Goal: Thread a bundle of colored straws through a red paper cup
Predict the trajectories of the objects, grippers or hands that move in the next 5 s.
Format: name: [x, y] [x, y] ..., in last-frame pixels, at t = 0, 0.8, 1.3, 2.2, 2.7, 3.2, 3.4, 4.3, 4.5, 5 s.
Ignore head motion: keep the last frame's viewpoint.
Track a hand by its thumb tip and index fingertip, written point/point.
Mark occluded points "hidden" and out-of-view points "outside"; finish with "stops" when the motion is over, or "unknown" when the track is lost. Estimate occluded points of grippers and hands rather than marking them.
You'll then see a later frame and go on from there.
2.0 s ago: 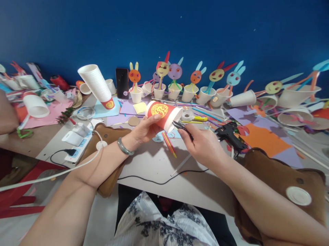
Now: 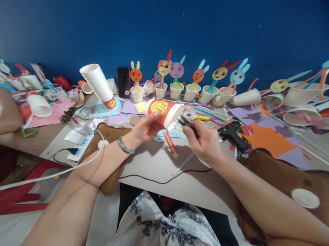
left hand: [160, 108]/[166, 106] [160, 108]/[166, 105] [160, 107]/[166, 104] [161, 109]/[168, 108] [158, 109]/[166, 108] [162, 112]/[165, 110] [163, 112]/[166, 110] stops

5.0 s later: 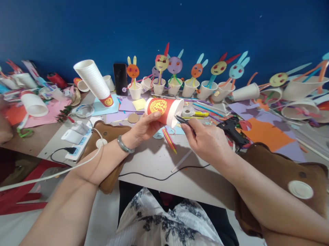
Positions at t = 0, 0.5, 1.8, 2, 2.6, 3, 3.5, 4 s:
left hand: [162, 110]/[165, 97] [161, 105]/[166, 97] [163, 110]/[166, 96] [162, 109]/[166, 96] [163, 109]/[165, 96] [163, 110]/[165, 99] [165, 110]/[165, 99] [159, 104]/[161, 102]
right hand: [183, 125]/[187, 130] [182, 124]/[186, 128] [182, 124]/[185, 129] [182, 124]/[185, 128] [183, 123]/[186, 128] [180, 120]/[188, 133] [180, 120]/[190, 132] [183, 117]/[189, 130]

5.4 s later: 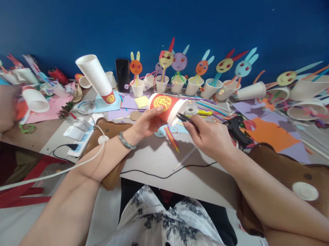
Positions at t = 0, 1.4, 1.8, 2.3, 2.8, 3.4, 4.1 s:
small dark thread snips: [187, 120] [205, 120] [196, 125] [189, 120] stops
left hand: [164, 106]/[168, 106] [162, 101]/[167, 103] [163, 103]/[169, 105] [161, 100]/[166, 93] [164, 100]/[168, 95] [170, 110]/[170, 96] [168, 110]/[169, 96]
right hand: [184, 122]/[189, 124] [193, 122]/[197, 124] [183, 126]/[189, 124] [184, 121]/[186, 122] [184, 122]/[189, 124] [187, 124]/[193, 126] [187, 123]/[195, 127]

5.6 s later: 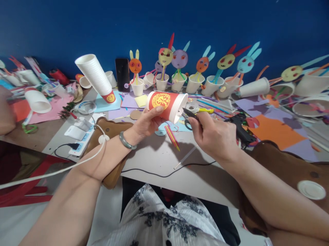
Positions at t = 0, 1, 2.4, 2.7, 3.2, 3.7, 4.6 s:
red paper cup with gold emblem: [168, 106] [175, 114] [173, 114] [167, 108] [172, 113] [191, 111] [182, 113]
small dark thread snips: [192, 115] [192, 125] [193, 123] [205, 118] [197, 120] [213, 119] [199, 118]
left hand: [163, 101]/[168, 98] [175, 116]/[177, 107] [174, 113]/[173, 111] [160, 101]/[168, 105] [161, 99]/[171, 109] [180, 96]/[190, 121] [180, 106]/[183, 109]
right hand: [189, 118]/[195, 122] [187, 125]/[184, 119] [187, 123]/[185, 122] [194, 115]/[189, 120] [183, 122]/[192, 116] [187, 124]/[197, 99] [179, 123]/[184, 112]

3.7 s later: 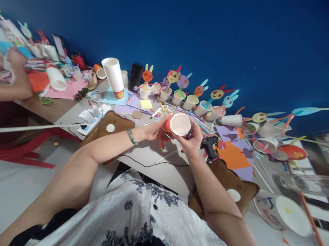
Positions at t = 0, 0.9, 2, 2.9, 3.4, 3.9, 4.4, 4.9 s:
red paper cup with gold emblem: [177, 125] [172, 124] [172, 126] [170, 120] [171, 121] [170, 124] [169, 126] [167, 122]
small dark thread snips: [189, 135] [182, 131] [189, 126] [184, 131] [181, 131] [190, 128] [186, 130] [177, 131]
left hand: [173, 112]/[176, 132] [171, 119]/[174, 121] [169, 128]/[174, 120] [170, 128]/[169, 114] [169, 131]/[172, 116] [170, 121]/[172, 116] [171, 125]/[174, 120] [169, 121]/[173, 114]
right hand: [171, 133]/[184, 117] [167, 131]/[174, 123] [181, 126]/[181, 120] [175, 128]/[179, 127] [173, 128]/[175, 129] [182, 127]/[185, 122] [176, 127]/[181, 125] [171, 131]/[174, 133]

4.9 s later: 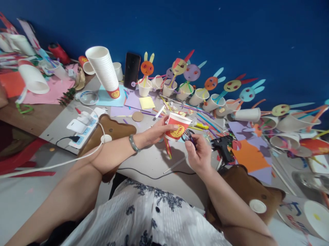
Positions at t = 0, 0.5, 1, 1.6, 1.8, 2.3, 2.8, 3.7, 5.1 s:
red paper cup with gold emblem: [177, 128] [177, 127] [178, 128] [177, 124] [176, 119] [177, 119] [175, 118] [177, 124] [178, 126]
small dark thread snips: [191, 139] [189, 136] [188, 136] stops
left hand: [181, 128]/[183, 116] [180, 129]/[182, 116] [179, 131]/[180, 118] [181, 132]/[174, 116] [180, 132]/[170, 111] [178, 130]/[174, 117] [180, 128]/[170, 109] [178, 129]/[175, 116] [180, 135]/[176, 117]
right hand: [184, 140]/[186, 140] [187, 137]/[185, 140] [187, 136]/[184, 140] [188, 134]/[187, 140] [189, 133]/[187, 139] [187, 134]/[186, 140] [190, 139]/[188, 141] [190, 139]/[186, 146] [188, 134]/[185, 145]

